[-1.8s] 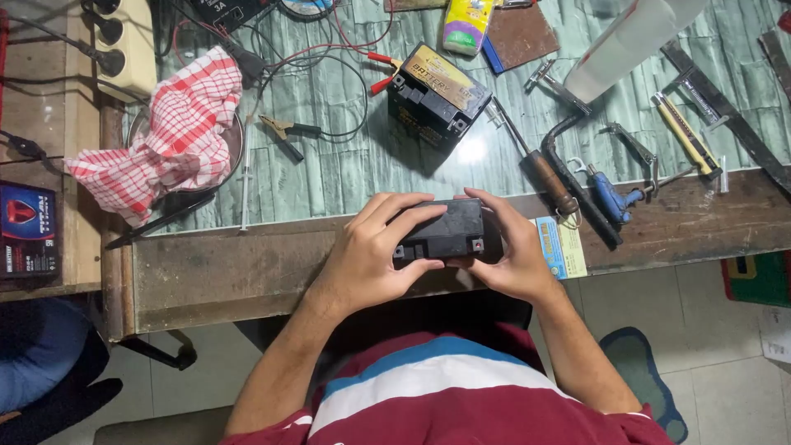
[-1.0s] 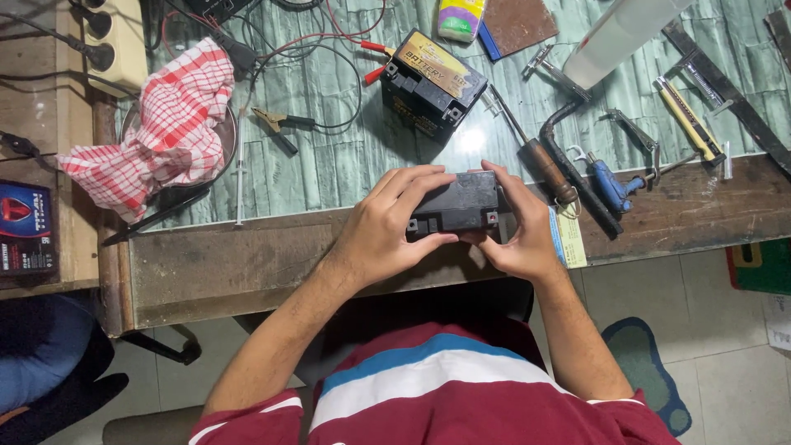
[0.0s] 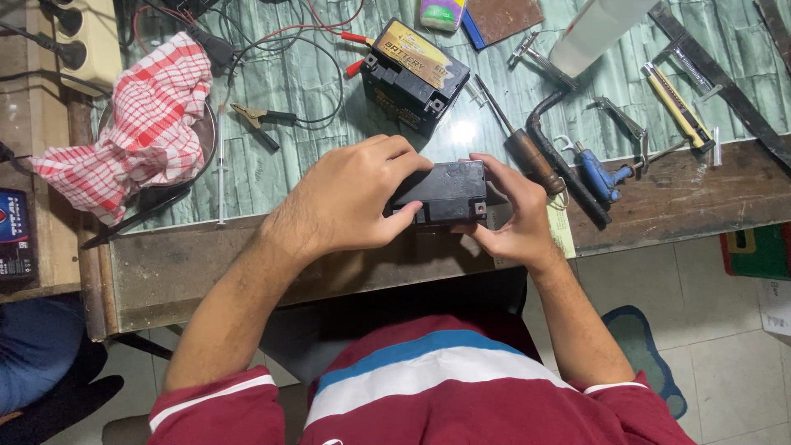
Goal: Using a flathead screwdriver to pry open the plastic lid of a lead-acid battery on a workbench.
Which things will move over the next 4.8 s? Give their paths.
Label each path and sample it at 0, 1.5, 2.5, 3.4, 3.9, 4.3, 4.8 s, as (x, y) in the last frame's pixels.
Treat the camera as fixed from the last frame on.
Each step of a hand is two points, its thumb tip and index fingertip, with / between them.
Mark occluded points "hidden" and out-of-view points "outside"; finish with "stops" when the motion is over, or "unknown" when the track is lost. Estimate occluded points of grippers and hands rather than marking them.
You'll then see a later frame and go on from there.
plain black lead-acid battery: (440, 195) (449, 200) (442, 200) (460, 196) (452, 195) stops
wooden-handled flathead screwdriver: (520, 140) (520, 140) (520, 140) (530, 132) (638, 166) (624, 164) (622, 159)
left hand: (418, 208)/(422, 170) (454, 216)/(479, 180) (411, 233)/(408, 168) (442, 235)/(435, 170) (438, 237)/(425, 171) (436, 237)/(424, 172) (431, 239)/(423, 170)
right hand: (447, 225)/(471, 152) (503, 241)/(476, 129) (541, 199)/(549, 180) (530, 150)/(546, 140) (651, 186)/(641, 142) (642, 178)/(625, 142) (629, 177)/(631, 141)

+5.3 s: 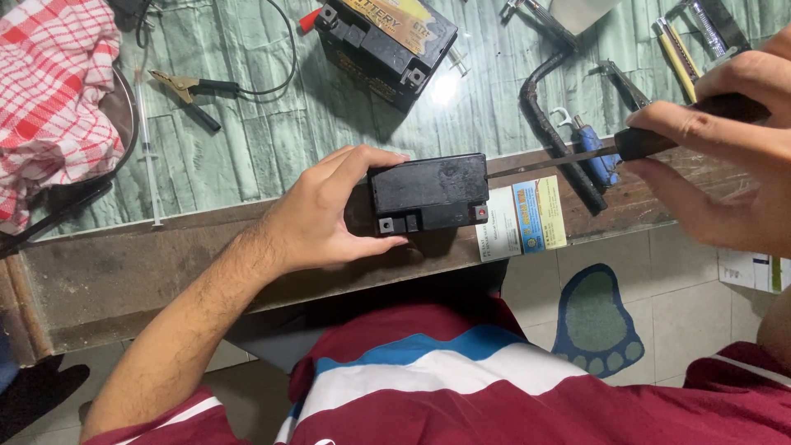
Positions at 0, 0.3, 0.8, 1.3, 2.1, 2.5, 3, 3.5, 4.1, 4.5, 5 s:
wooden-handled flathead screwdriver: (638, 143) (634, 141) (612, 123) (639, 129) (617, 127) (624, 149) (632, 158) (631, 183) (635, 186) (647, 181) (702, 194)
right hand: (645, 167)/(638, 110) (629, 164)/(648, 115) (592, 141)/(608, 103) (621, 162)/(629, 95) (582, 147)/(621, 108) (590, 164)/(631, 119) (591, 167)/(632, 130) (583, 190)/(629, 152) (590, 179)/(637, 157) (594, 177)/(642, 145) (582, 166)/(632, 135)

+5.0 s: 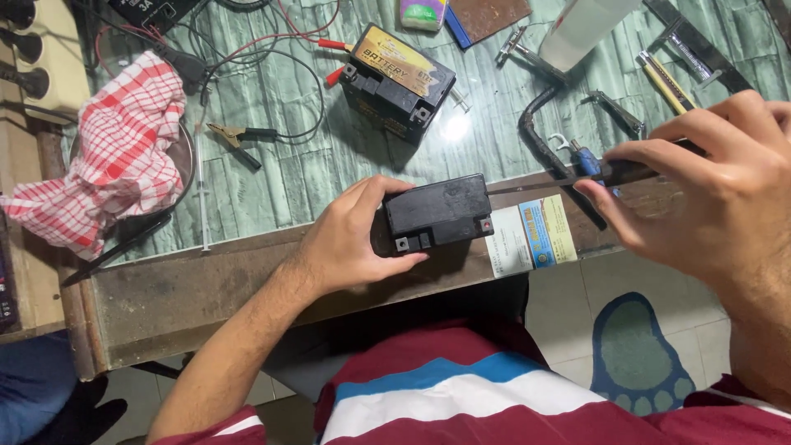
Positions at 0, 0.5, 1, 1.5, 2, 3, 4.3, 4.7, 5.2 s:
wooden-handled flathead screwdriver: (622, 172) (611, 164) (606, 140) (601, 130) (594, 115) (604, 125) (604, 148) (612, 156) (622, 168)
left hand: (424, 257)/(408, 191) (431, 274)/(401, 209) (459, 253)/(460, 183) (458, 248)/(461, 184) (462, 242)/(460, 181) (454, 241)/(458, 181) stops
right hand: (573, 180)/(614, 150) (620, 164)/(596, 138) (618, 155)/(609, 104) (618, 109)/(585, 124) (600, 97)/(578, 138) (605, 107)/(583, 147) (624, 124)/(598, 163) (632, 136)/(598, 174) (644, 148)/(604, 182)

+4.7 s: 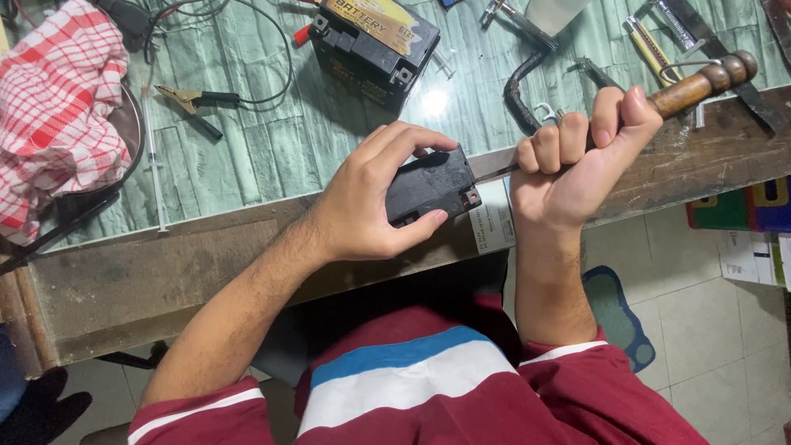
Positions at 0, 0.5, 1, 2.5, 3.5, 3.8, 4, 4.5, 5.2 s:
plain black lead-acid battery: (429, 187) (429, 188) (427, 188) (429, 186) (427, 190) (425, 189) (426, 187) (425, 187) (416, 195)
wooden-handled flathead screwdriver: (612, 121) (623, 133) (612, 120) (579, 88) (586, 74) (544, 59) (545, 64) (568, 77) (533, 47)
left hand: (443, 215)/(452, 152) (442, 213)/(450, 151) (442, 212)/(450, 152) (443, 210)/(453, 150) (440, 218)/(452, 150) (439, 217)/(450, 149) (438, 214)/(446, 145) (435, 216)/(442, 145) (405, 229)/(400, 150)
right hand: (634, 98)/(596, 141) (648, 111)/(602, 149) (632, 98)/(592, 140) (591, 60)/(571, 105) (542, 62)/(554, 109) (544, 11)/(547, 64) (543, 31)/(546, 77) (586, 35)/(568, 81) (506, 35)/(532, 81)

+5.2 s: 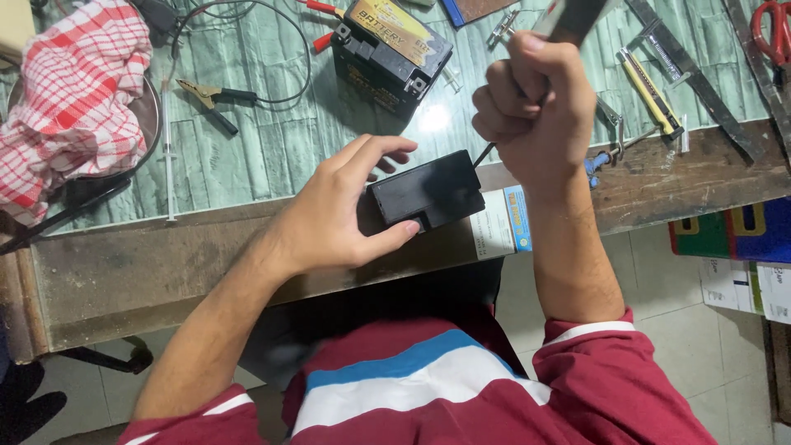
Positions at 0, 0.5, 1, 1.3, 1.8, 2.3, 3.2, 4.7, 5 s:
plain black lead-acid battery: (428, 194) (430, 196) (450, 191) stops
wooden-handled flathead screwdriver: (546, 62) (619, 123) (591, 109) (598, 108) (564, 77) (566, 86) (601, 106) (615, 139) (620, 128)
left hand: (416, 226)/(415, 150) (418, 227)/(414, 170) (476, 217)/(456, 154) (476, 224)/(456, 151) (467, 221)/(457, 156) (472, 222)/(456, 152) stops
right hand: (523, 49)/(542, 94) (608, 111)/(589, 144) (585, 90)/(574, 128) (595, 87)/(579, 127) (543, 59)/(554, 103) (559, 55)/(557, 97) (595, 85)/(581, 120) (616, 117)/(592, 152) (618, 102)/(589, 151)

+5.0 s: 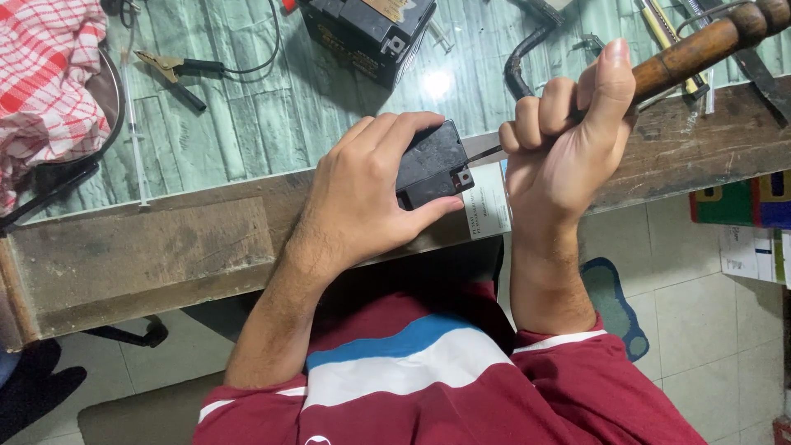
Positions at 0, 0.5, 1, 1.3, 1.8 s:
wooden-handled flathead screwdriver: (624, 89) (644, 154) (627, 88) (616, 62) (592, 60)
left hand: (461, 205)/(439, 122) (458, 205)/(454, 130) (444, 216)/(434, 124) (443, 212)/(434, 124) (444, 209)/(434, 123)
right hand: (621, 57)/(588, 118) (644, 139)/(593, 163) (624, 64)/(586, 109) (600, 40)/(579, 90) (580, 34)/(573, 80)

